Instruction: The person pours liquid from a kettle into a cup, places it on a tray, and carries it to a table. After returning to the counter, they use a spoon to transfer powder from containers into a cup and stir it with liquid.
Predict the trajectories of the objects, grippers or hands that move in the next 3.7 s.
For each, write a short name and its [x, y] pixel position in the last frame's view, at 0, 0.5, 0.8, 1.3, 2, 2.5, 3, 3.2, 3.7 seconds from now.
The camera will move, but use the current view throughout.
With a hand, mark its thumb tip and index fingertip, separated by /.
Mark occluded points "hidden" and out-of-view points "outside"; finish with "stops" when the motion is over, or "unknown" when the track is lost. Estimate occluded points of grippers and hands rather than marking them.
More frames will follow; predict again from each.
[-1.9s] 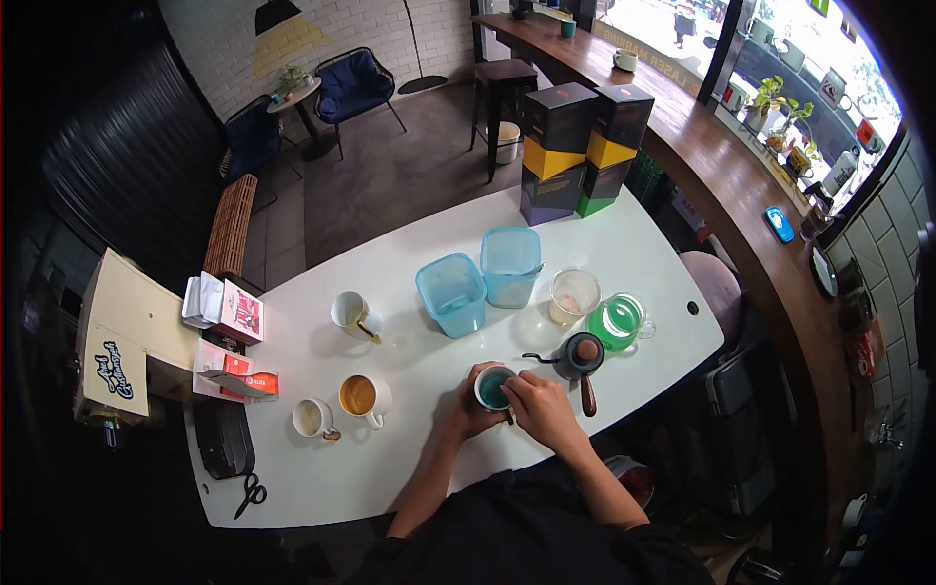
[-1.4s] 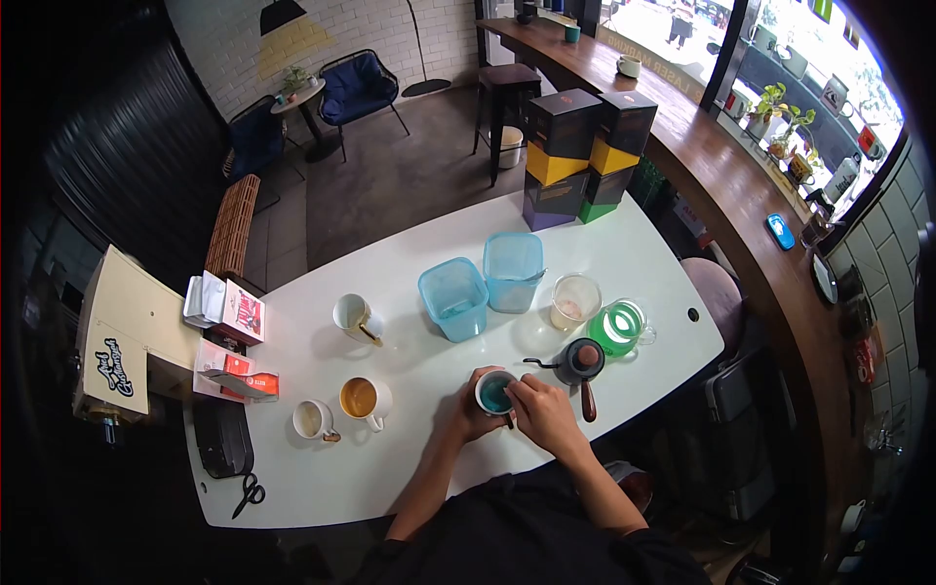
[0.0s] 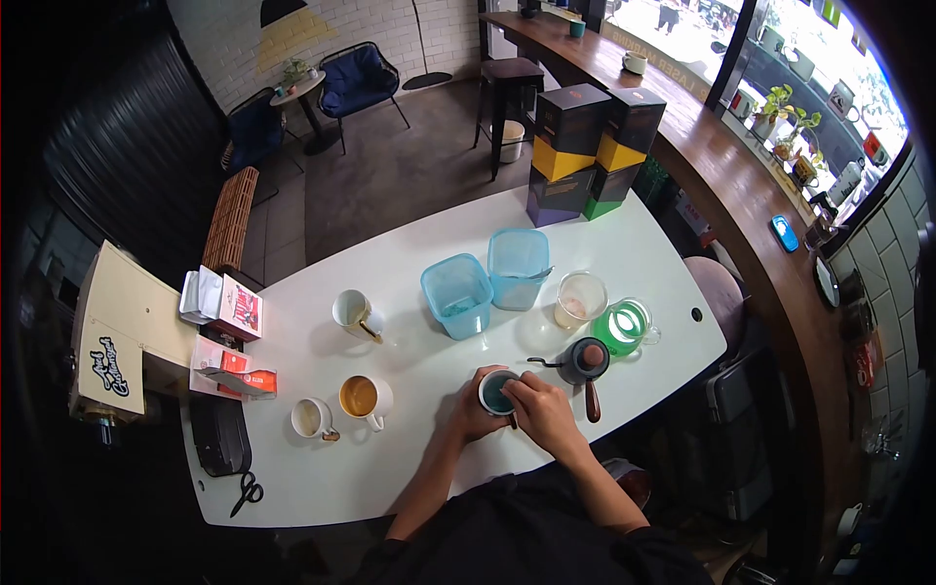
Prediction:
metal spoon: [503, 390] [523, 387] [544, 377] [636, 338] [640, 332] [636, 331] [635, 331] hidden hidden
left hand: [519, 412]/[502, 366] [523, 408]/[503, 367] [525, 408]/[505, 368] [528, 402]/[510, 365] [528, 403]/[508, 365] [527, 403]/[508, 364] [505, 418]/[471, 363] [465, 428]/[441, 395] [454, 557]/[455, 535]
right hand: [509, 391]/[509, 387] [542, 387]/[540, 381] [587, 370]/[575, 373] [680, 349]/[665, 345] [654, 328]/[649, 329] [641, 327]/[638, 328] [645, 327]/[646, 324] [637, 327]/[642, 330] [532, 504]/[535, 504]

